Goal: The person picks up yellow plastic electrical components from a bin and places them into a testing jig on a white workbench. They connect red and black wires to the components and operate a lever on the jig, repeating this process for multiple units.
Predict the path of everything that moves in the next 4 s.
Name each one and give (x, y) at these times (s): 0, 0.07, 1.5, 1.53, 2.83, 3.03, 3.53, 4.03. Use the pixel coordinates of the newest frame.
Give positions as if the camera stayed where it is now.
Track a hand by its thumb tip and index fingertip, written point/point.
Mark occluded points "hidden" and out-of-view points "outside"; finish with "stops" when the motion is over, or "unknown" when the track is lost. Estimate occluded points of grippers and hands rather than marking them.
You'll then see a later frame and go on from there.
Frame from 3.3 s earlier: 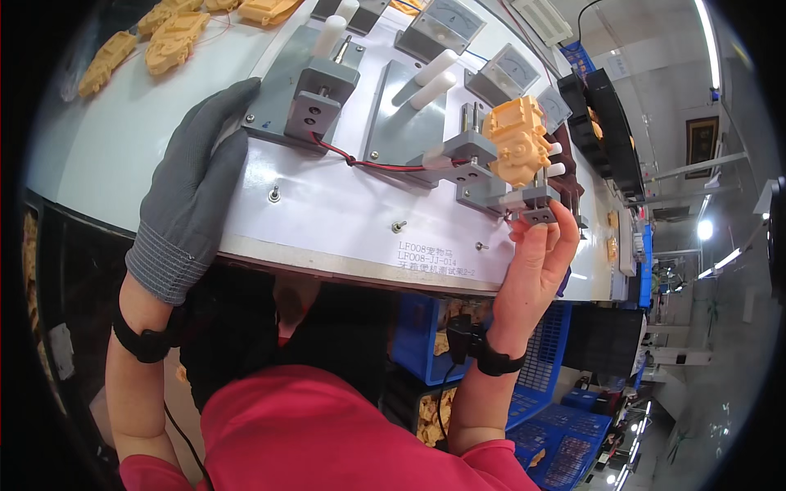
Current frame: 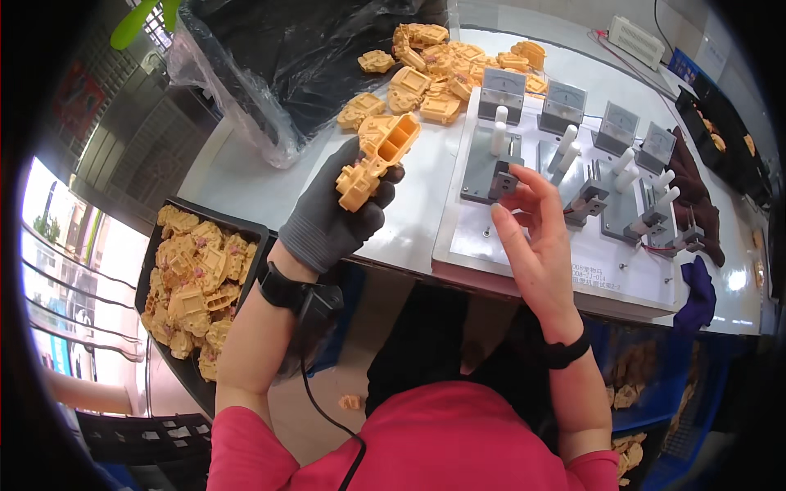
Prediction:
yellow plastic gearbox: (376, 160) (379, 159) (427, 124) (426, 125) (494, 138) stops
gray sliding contact lever: (504, 184) (503, 186) (496, 201) (496, 201) (498, 185) stops
left hand: (350, 142)/(387, 147) (356, 141)/(393, 149) (408, 110)/(435, 132) (407, 110)/(434, 133) (504, 115)/(498, 102) (420, 117)/(407, 93) (386, 169)/(378, 135) (343, 136)/(386, 126)
right hand: (496, 216)/(513, 172) (496, 215)/(511, 172) (491, 226)/(499, 196) (490, 226)/(499, 196) (504, 215)/(520, 178) (503, 222)/(521, 189) (501, 226)/(515, 202) (575, 233)/(590, 211)

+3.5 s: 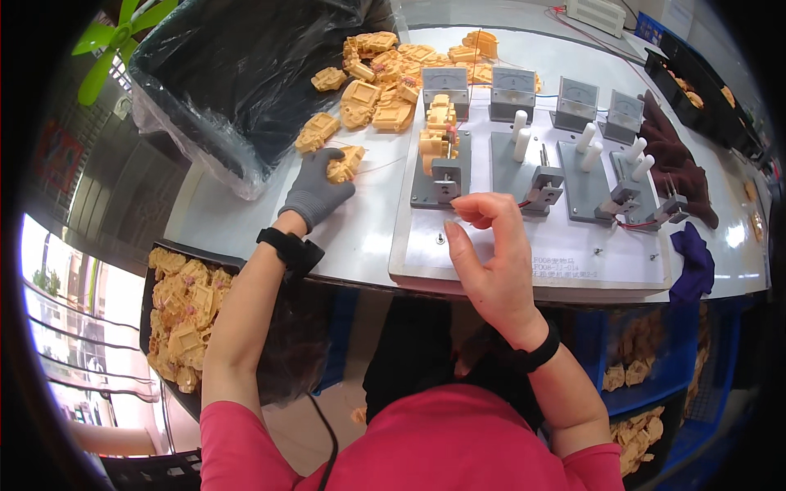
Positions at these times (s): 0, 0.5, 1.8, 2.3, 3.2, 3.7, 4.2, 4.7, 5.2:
yellow plastic gearbox: (345, 162) (318, 163) (361, 138) (523, 110) (522, 124) (521, 132) (524, 139) stops
yellow plastic gearbox: (317, 130) (317, 130) (317, 130) (317, 130) (317, 130) (317, 130) (317, 130) (317, 130) (332, 138)
left hand: (348, 186)/(336, 153) (278, 171)/(327, 149) (327, 108)/(370, 120) (522, 97)/(513, 84) (511, 129)/(513, 117) (556, 139)/(531, 87) (415, 68)/(399, 39) (359, 173)/(341, 152) (341, 158)/(324, 131)
right hand: (452, 230)/(462, 204) (533, 226)/(547, 200) (537, 219)/(550, 185) (561, 213)/(561, 195) (538, 215)/(544, 198) (532, 225)/(542, 205) (542, 219)/(572, 184) (538, 226)/(561, 195) (535, 258)/(545, 239)

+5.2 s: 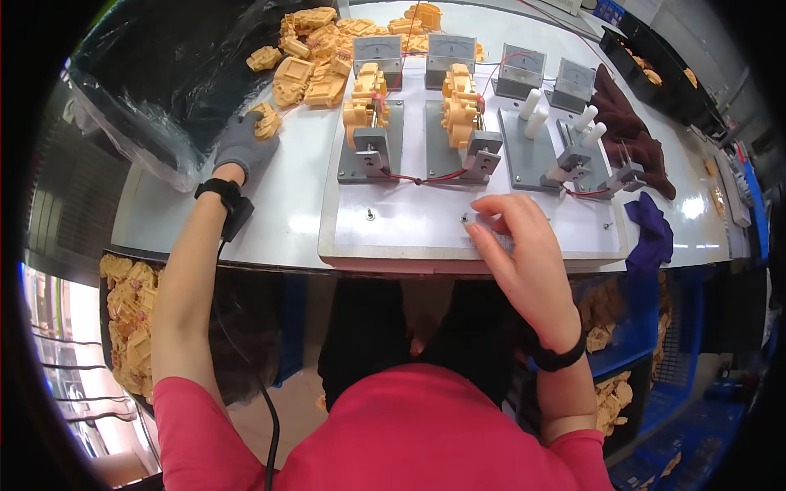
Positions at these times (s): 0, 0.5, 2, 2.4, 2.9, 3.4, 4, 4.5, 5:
yellow plastic gearbox: (264, 120) (275, 139) (238, 196) (292, 247) (403, 165) (428, 118) (449, 89) (541, 85) (530, 120)
gray sliding contact lever: (574, 168) (574, 168) (574, 168) (574, 168) (571, 171) (566, 172) (568, 171) (574, 188) (569, 188)
left hand: (274, 140)/(257, 114) (275, 161)/(270, 130) (235, 217)/(238, 200) (281, 285)/(294, 255) (338, 168)/(387, 161) (372, 106)/(435, 108) (390, 92)/(448, 98) (564, 75)/(531, 44) (559, 134)/(530, 113)
right hand: (476, 231)/(486, 211) (473, 219)/(476, 210) (471, 73)/(479, 53) (597, 183)/(594, 147) (567, 189)/(579, 161) (562, 193)/(570, 160) (557, 195)/(567, 160) (564, 195)/(569, 177) (558, 197)/(564, 177)

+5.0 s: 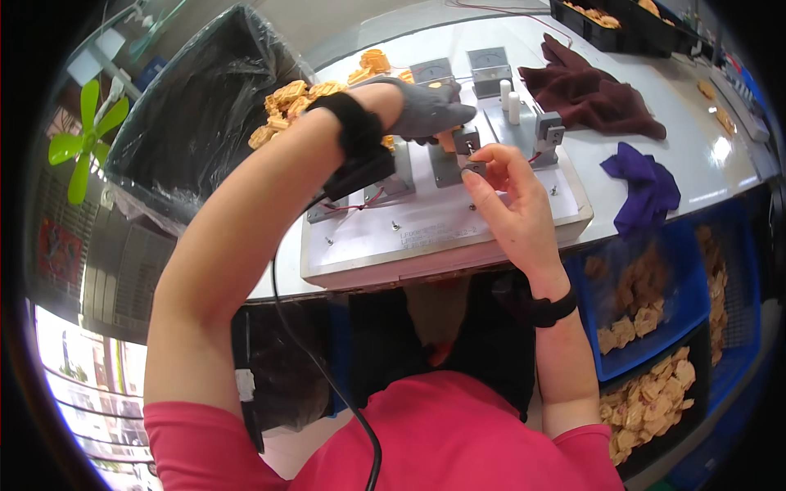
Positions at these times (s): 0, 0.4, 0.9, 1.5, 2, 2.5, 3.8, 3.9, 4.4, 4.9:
gray sliding contact lever: (473, 168) (472, 151) stops
left hand: (469, 124)/(453, 115) (259, 146)/(286, 116) (313, 249)/(312, 227) (309, 252)/(317, 230) (322, 254)/(325, 231) (322, 254)/(325, 232) (311, 256)/(315, 233) stops
right hand: (468, 181)/(474, 160) (476, 189)/(484, 175) (486, 207)/(492, 200) (497, 202)/(497, 197) (446, 134)/(456, 122) (453, 126)/(454, 114) (493, 209)/(492, 203) stops

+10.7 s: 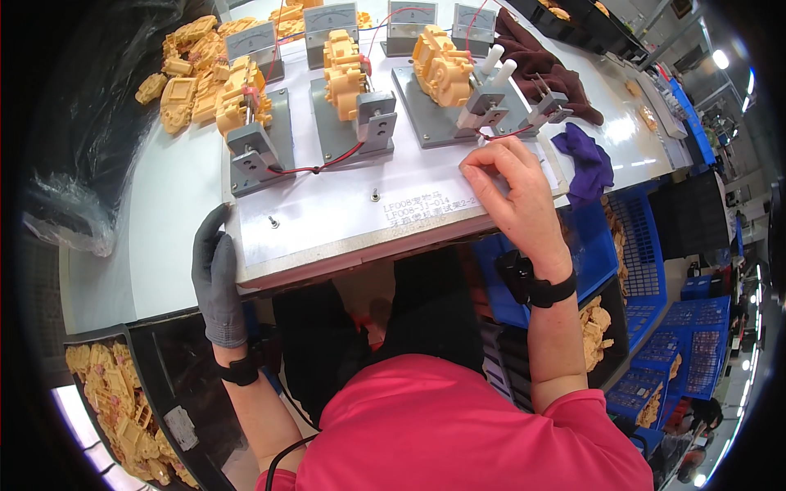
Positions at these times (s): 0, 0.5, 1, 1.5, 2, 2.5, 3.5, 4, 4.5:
left hand: (224, 240)/(222, 206) (223, 239)/(222, 206) (224, 240)/(222, 205) (219, 236)/(220, 205) (212, 237)/(219, 220) (212, 240)/(207, 217) (207, 237)/(203, 214) (209, 241)/(205, 218) (213, 240)/(205, 218)

